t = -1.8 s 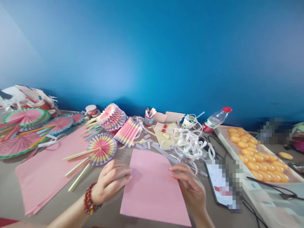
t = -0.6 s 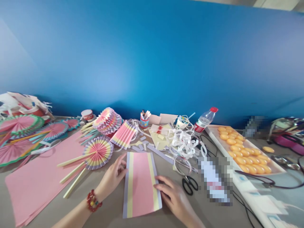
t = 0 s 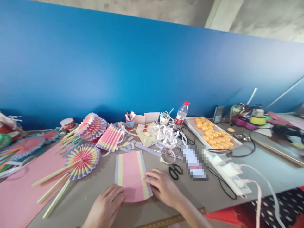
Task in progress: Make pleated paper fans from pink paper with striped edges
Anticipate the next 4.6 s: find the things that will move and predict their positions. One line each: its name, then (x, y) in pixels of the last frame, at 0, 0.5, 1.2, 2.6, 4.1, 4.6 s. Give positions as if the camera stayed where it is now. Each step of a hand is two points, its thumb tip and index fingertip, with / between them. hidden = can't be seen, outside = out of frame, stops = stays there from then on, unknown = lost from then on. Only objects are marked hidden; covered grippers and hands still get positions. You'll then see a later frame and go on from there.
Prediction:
left hand: (120, 200)/(128, 200) (115, 209)/(123, 203) (114, 209)/(118, 211) (118, 205)/(122, 205) (116, 198)/(114, 205) (116, 198)/(114, 204)
right hand: (154, 187)/(143, 182) (149, 203)/(148, 205) (148, 202)/(147, 206) (148, 199)/(148, 203) (148, 190)/(151, 195) (149, 190)/(151, 194)

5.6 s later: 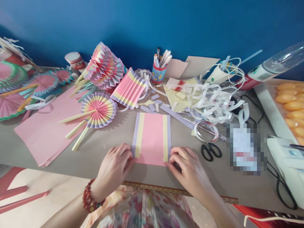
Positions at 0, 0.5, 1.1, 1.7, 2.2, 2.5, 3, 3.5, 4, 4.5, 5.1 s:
left hand: (133, 156)/(131, 161) (133, 157)/(130, 161) (132, 157)/(130, 160) (131, 159)/(132, 163) (131, 159)/(130, 163) (131, 160)/(130, 163) (131, 159)/(130, 163) (131, 160)/(131, 164) (131, 159)/(132, 160) (127, 161)/(137, 159) (129, 173)/(142, 163)
right hand: (169, 161)/(174, 166) (170, 160)/(174, 167) (170, 161)/(174, 166) (171, 163)/(172, 168) (171, 164)/(173, 169) (171, 164)/(174, 169) (170, 163)/(173, 168) (170, 163)/(174, 168) (175, 166)/(156, 164) (172, 167)/(153, 165) (171, 167)/(153, 166)

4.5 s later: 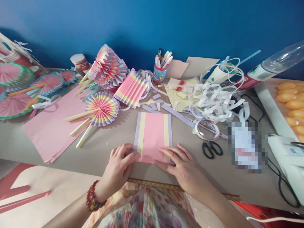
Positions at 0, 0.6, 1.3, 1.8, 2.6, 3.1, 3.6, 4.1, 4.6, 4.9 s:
left hand: (130, 158)/(140, 156) (132, 170)/(144, 161) (136, 185)/(145, 166) (146, 202)/(155, 172) (146, 200)/(156, 172) (139, 188)/(149, 170) (141, 191)/(149, 169) stops
right hand: (174, 165)/(155, 162) (172, 164)/(155, 163) (174, 164)/(154, 162) (173, 162)/(162, 149) (171, 160)/(173, 164) (164, 159)/(166, 164) stops

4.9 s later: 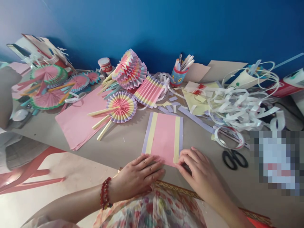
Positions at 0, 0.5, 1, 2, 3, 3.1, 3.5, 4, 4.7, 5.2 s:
pink paper sheet with yellow and purple striped edges: (163, 138) (164, 138) (164, 139) (164, 138) (170, 135) (177, 136) (170, 140) (168, 139) (168, 138) (169, 136)
left hand: (154, 190)/(165, 170) (154, 189)/(165, 171) (153, 192)/(165, 171) (138, 181)/(148, 163) (159, 156)/(161, 163) (161, 160)/(169, 153) (161, 156)/(170, 147) (147, 160)/(152, 159) (153, 150)/(151, 154) (151, 148)/(150, 152)
right hand: (180, 162)/(182, 168) (172, 172)/(166, 163) (189, 175)/(181, 163) (190, 175)/(181, 164) (168, 171)/(164, 170) (178, 177)/(176, 170) (186, 171)/(176, 166) (185, 168)/(180, 168) (180, 161)/(179, 164) (173, 155)/(172, 156)

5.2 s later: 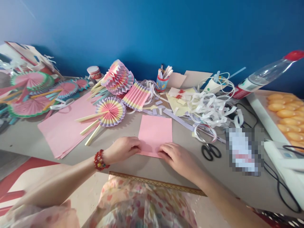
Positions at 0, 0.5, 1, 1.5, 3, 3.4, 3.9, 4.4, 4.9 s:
left hand: (140, 148)/(139, 152) (139, 147)/(139, 151) (139, 147)/(139, 151) (140, 148)/(139, 151) (140, 146)/(138, 151) (140, 148)/(138, 151) (139, 151)/(146, 150) (136, 154)/(145, 152) (132, 163)/(142, 153)
right hand: (159, 152)/(158, 153) (156, 151)/(159, 154) (156, 150)/(159, 155) (163, 153)/(166, 157) (170, 154)/(173, 156) (170, 154)/(173, 157) (173, 154)/(170, 156) (171, 157)/(163, 156) (177, 163)/(163, 155)

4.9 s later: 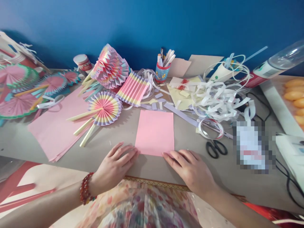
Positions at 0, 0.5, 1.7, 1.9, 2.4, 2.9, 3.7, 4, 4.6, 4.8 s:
pink paper sheet with yellow and purple striped edges: (155, 132) (154, 133) (154, 133) (154, 134) (153, 134) (152, 135) (166, 149) (158, 138) (146, 135) (149, 135)
left hand: (130, 164)/(141, 154) (149, 190)/(154, 156) (137, 193)/(146, 157) (133, 191)/(142, 159) (132, 189)/(141, 158) (122, 170)/(130, 171) (148, 168)/(163, 148) (145, 159)/(154, 154) (144, 156)/(158, 145) (143, 157)/(159, 146)
right hand: (178, 162)/(164, 155) (176, 163)/(163, 155) (185, 168)/(171, 157) (184, 164)/(171, 157) (170, 156)/(167, 159) (170, 157)/(170, 160) (173, 190)/(177, 182) (166, 183)/(168, 169) (165, 168)/(173, 155) (165, 168)/(174, 144)

